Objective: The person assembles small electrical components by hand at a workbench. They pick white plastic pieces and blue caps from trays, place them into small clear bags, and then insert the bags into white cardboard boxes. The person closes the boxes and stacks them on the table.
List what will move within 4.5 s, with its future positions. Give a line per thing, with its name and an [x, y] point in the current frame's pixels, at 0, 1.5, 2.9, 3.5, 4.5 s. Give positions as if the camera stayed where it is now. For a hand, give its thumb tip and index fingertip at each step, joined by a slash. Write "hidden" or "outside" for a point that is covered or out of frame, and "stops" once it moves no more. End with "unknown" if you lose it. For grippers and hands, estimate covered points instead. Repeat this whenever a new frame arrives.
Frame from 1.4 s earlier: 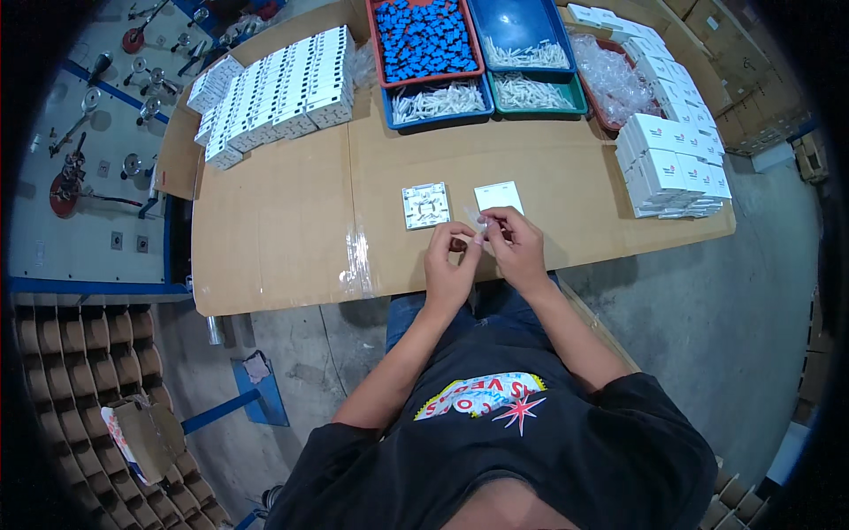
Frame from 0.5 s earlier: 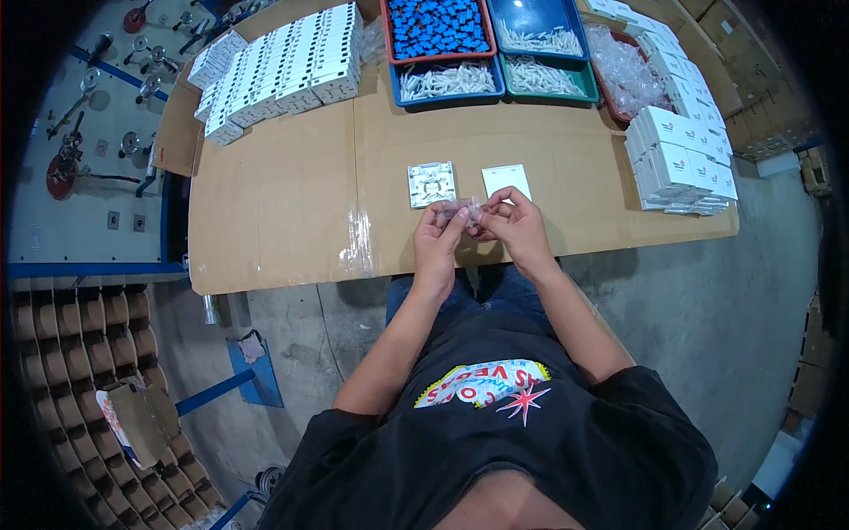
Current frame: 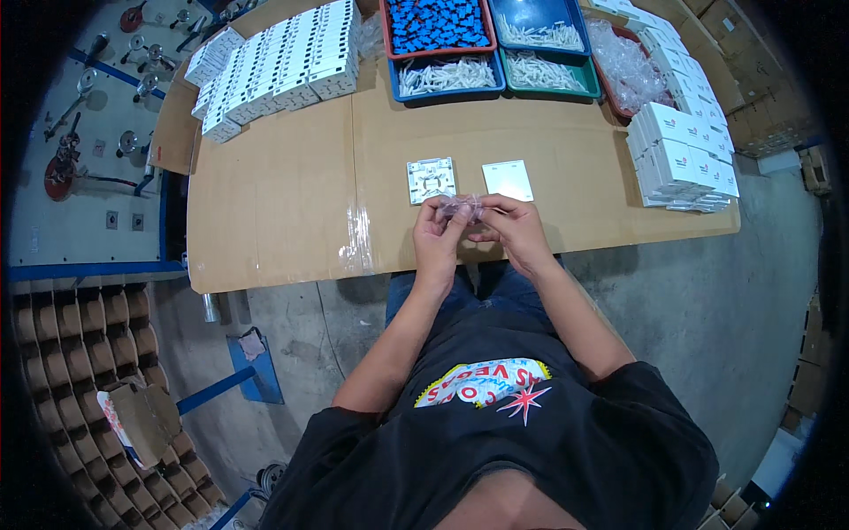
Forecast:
small clear plastic bag: [460, 208] [483, 226] [467, 216] stops
left hand: [465, 207]/[456, 202] [491, 233]/[479, 213] [481, 222]/[465, 201] stops
right hand: [481, 210]/[473, 203] [538, 76]/[534, 72] [497, 176]/[496, 175] [483, 129]/[484, 124] [490, 87]/[491, 85]

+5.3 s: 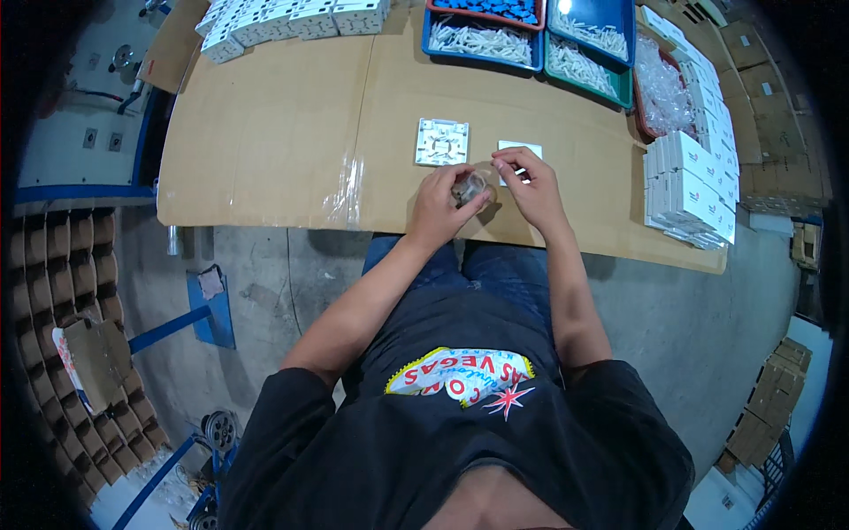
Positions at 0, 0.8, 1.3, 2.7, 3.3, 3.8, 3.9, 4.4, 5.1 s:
small white plastic piece: hidden hidden [588, 15] [490, 158] hidden hidden hidden hidden hidden
small white plastic piece: hidden hidden hidden hidden hidden hidden hidden [518, 58] [482, 168]
right hand: [499, 163]/[497, 159] [564, 30]/[565, 22] [589, 18]/[589, 13] [499, 157]/[498, 152] [508, 48]/[509, 46] [503, 45]/[502, 43] [503, 45]/[501, 42] [519, 61]/[519, 58] [495, 166]/[490, 164]

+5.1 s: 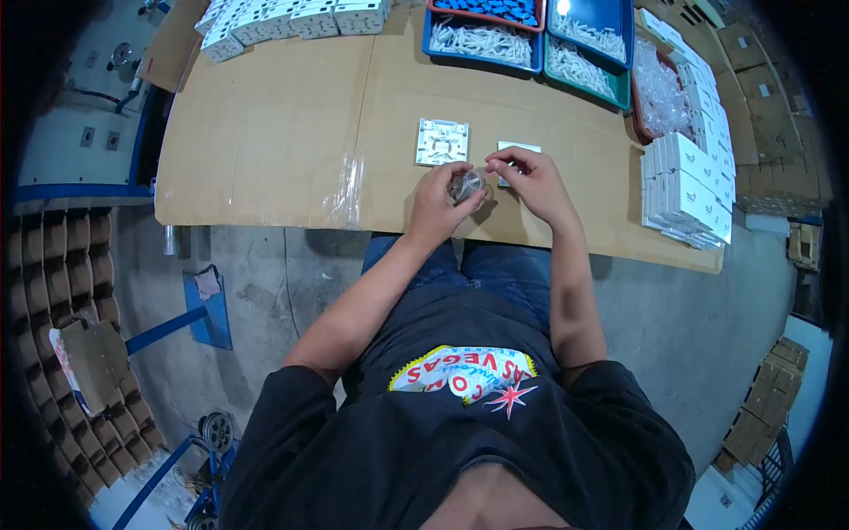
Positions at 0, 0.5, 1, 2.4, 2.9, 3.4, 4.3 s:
small clear plastic bag: [467, 185] [466, 185] [462, 187] [489, 140] [486, 135] [490, 144] [500, 149]
left hand: [479, 194]/[466, 168] [479, 191]/[464, 168] [475, 191]/[462, 170] [463, 125]/[495, 108] [472, 124]/[487, 120] [487, 138]/[488, 126] [487, 140]/[492, 132]
right hand: [493, 166]/[488, 164] [586, 90]/[587, 87] [594, 72]/[598, 69] [513, 122]/[519, 106] [511, 142]/[512, 124] [516, 145]/[512, 112] [518, 139]/[519, 134]

